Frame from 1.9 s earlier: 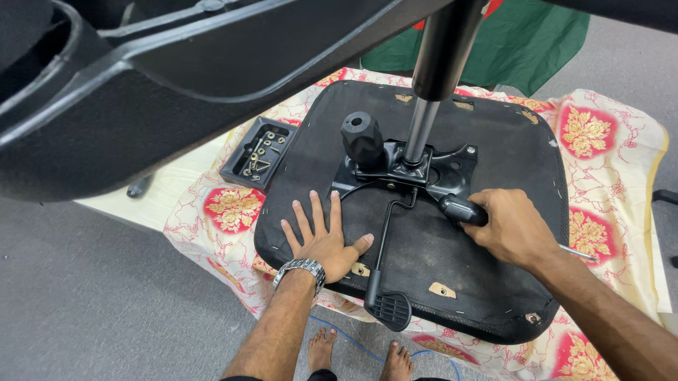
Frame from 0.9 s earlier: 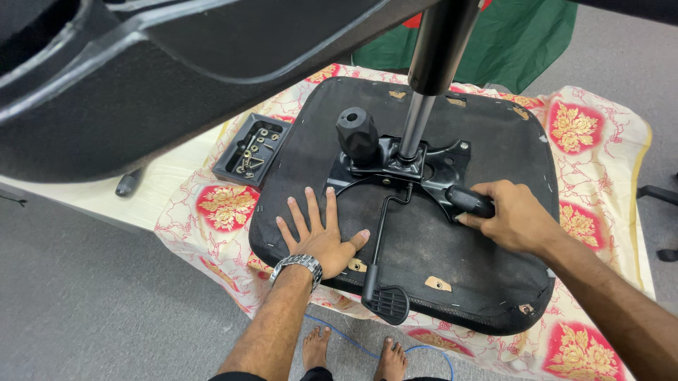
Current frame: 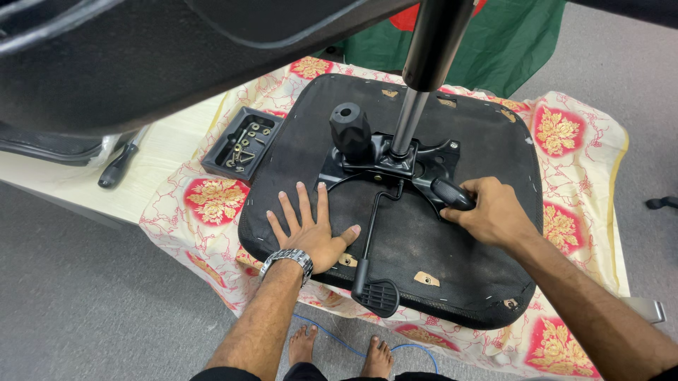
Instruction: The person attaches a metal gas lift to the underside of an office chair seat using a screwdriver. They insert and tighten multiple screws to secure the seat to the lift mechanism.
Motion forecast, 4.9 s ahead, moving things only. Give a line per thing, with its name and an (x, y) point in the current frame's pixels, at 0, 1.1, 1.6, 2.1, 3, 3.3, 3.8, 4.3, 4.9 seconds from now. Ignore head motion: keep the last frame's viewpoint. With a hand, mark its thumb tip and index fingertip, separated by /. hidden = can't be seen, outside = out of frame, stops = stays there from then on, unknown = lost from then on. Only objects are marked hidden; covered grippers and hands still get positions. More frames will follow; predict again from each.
black-handled flathead screwdriver: (468, 203) (471, 200) (469, 208) (467, 209) (469, 201) (478, 211) (471, 208) (502, 205) (533, 192)
right hand: (445, 215)/(456, 203) (443, 214)/(458, 203) (445, 219)/(445, 202) (440, 222)/(448, 210) (440, 215)/(456, 206) (453, 221)/(447, 208) (440, 215)/(447, 203) (462, 206)/(477, 201) (509, 181)/(518, 182)

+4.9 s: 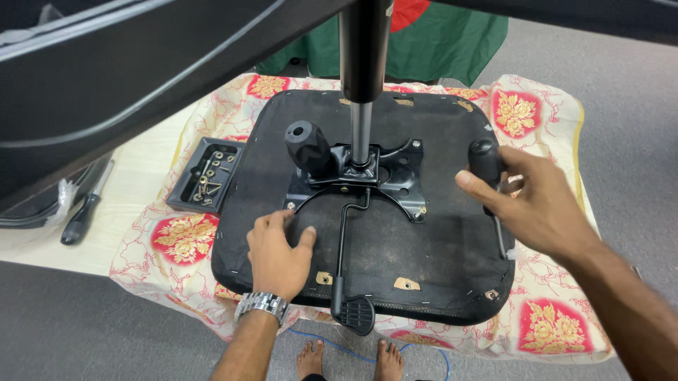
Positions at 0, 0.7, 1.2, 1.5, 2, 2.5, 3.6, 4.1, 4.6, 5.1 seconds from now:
black-handled flathead screwdriver: (489, 190) (496, 168) (480, 169) (485, 162) (501, 189) (502, 188) (528, 176) (497, 245) (471, 247) (481, 236)
left hand: (316, 230)/(291, 207) (429, 219)/(424, 215) (431, 220)/(422, 216) (431, 220)/(422, 218) (420, 215)/(427, 213) (442, 213)/(420, 213) (448, 204)/(420, 200) (430, 197)/(413, 213) (425, 199)/(414, 204) (395, 196)/(390, 201)
right hand: (464, 183)/(475, 181) (507, 167)/(519, 133) (486, 175)/(495, 148) (499, 156)/(508, 136) (527, 185)/(537, 184) (525, 186)/(536, 183) (544, 145)/(553, 148) (439, 217)/(436, 218) (425, 212)/(425, 214) (421, 209)/(422, 211)

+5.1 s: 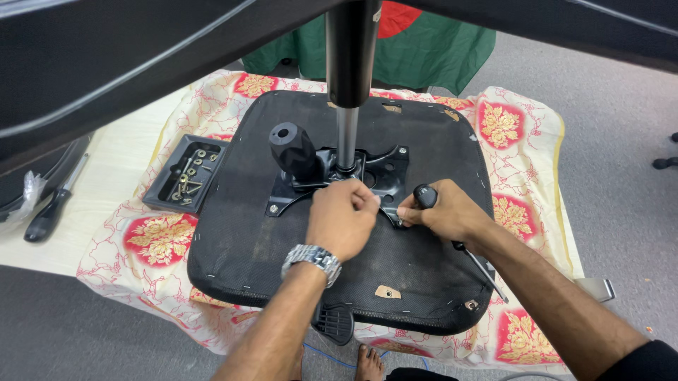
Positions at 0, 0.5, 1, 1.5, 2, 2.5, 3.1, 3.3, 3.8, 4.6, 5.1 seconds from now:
black-handled flathead screwdriver: (458, 241) (409, 211) (414, 206) (413, 207) (476, 172) (478, 179) (460, 192) (454, 195) (448, 192) (437, 176) (415, 176)
left hand: (374, 199)/(370, 204) (277, 222)/(273, 229) (333, 235)/(326, 259) stops
right hand: (400, 213)/(401, 215) (394, 227)/(393, 213) (392, 226)/(404, 217) (395, 224)/(402, 214) (454, 161)/(472, 175) (487, 195)/(480, 179) (461, 195)/(460, 188) (458, 194)/(458, 189) (445, 190)/(451, 188) (435, 180)/(458, 164) (417, 170)/(432, 154)

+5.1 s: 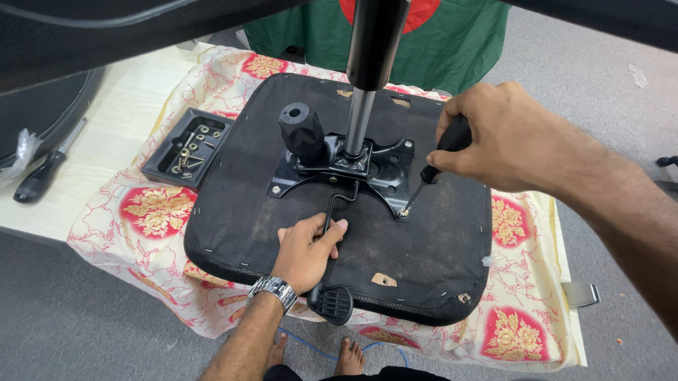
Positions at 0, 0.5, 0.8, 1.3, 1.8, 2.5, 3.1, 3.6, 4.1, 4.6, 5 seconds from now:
black-handled flathead screwdriver: (436, 164) (442, 165) (448, 164) (445, 164) (446, 169) (453, 167) (455, 165) (438, 166) (435, 171) (435, 171) (474, 159)
black chair lever with paddle: (321, 258) (322, 259) (321, 262) (318, 265) (337, 256) stops
left hand: (345, 223)/(339, 245) (345, 221)/(340, 244) (341, 214)/(331, 250) (341, 216)/(330, 250) (408, 226)/(397, 202) (409, 211)/(405, 209) (411, 213)/(407, 206) (413, 216)/(403, 212) (417, 218)/(404, 213) (415, 217)/(409, 206) (410, 211)/(406, 208)
right hand: (439, 158)/(455, 143) (440, 162)/(457, 145) (445, 157)/(472, 152) (457, 169)/(458, 150) (455, 166)/(459, 154) (458, 165)/(466, 153) (456, 172)/(462, 147) (434, 173)/(439, 146) (426, 171)/(438, 150) (450, 172)/(438, 164) (496, 164)/(490, 149)

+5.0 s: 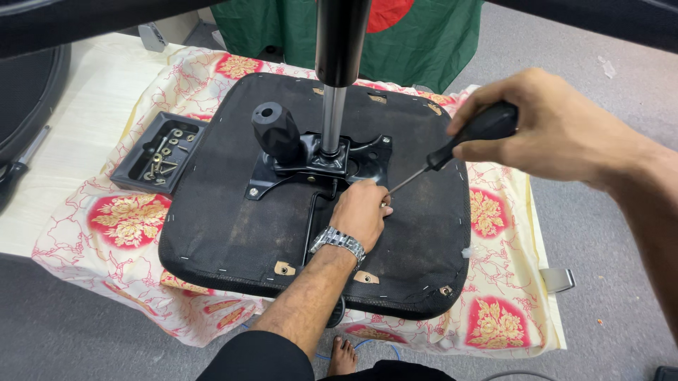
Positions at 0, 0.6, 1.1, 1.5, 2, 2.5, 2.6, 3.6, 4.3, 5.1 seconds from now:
black-handled flathead screwdriver: (448, 152) (449, 197) (436, 198) (435, 197) (434, 198) (432, 198) (430, 197) (429, 196) (416, 183) (409, 185)
left hand: (390, 206)/(386, 204) (403, 213)/(386, 206) (388, 205)/(389, 201) (408, 207)/(389, 199) (399, 205)/(385, 204) (385, 211)/(387, 201) (392, 207)/(382, 204) (401, 200)/(378, 205) (396, 190)/(379, 211) (317, 203)/(291, 191)
right hand: (469, 157)/(463, 142) (466, 201)/(458, 210) (445, 201)/(441, 216) (444, 202)/(440, 214) (437, 203)/(440, 215) (435, 203)/(439, 215) (435, 203)/(440, 214) (435, 205)/(435, 215) (392, 201)/(393, 203) (390, 204)/(386, 203)

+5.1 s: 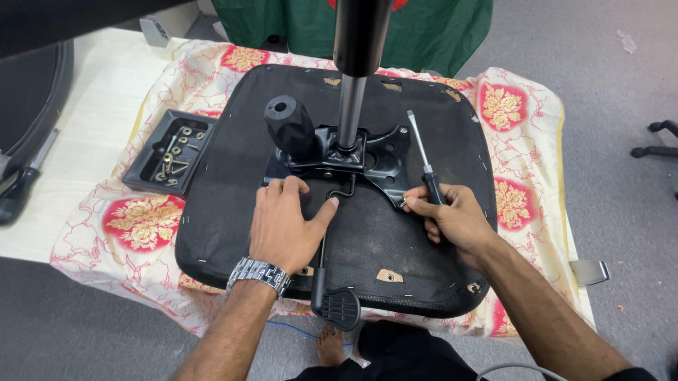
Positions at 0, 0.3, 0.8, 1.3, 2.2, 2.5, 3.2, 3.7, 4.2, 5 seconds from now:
black-handled flathead screwdriver: (430, 180) (432, 178) (409, 182) (412, 176) (417, 172) (409, 173) (413, 183) (435, 178) (434, 179) (409, 178)
left hand: (335, 202)/(307, 190) (319, 207)/(311, 195) (315, 207)/(312, 197) (315, 206)/(312, 196) (313, 205)/(312, 197) (313, 206)/(311, 197) (313, 207)/(310, 197) (341, 201)/(330, 228) (335, 199)/(326, 229) (334, 197)/(330, 235)
right hand: (410, 201)/(405, 199) (412, 192)/(410, 202) (401, 200)/(407, 198) (403, 201)/(416, 203) (394, 204)/(412, 197) (396, 200)/(405, 198) (398, 207)/(405, 204) (413, 197)/(414, 199) (410, 202)/(413, 204) (403, 204)/(403, 199)

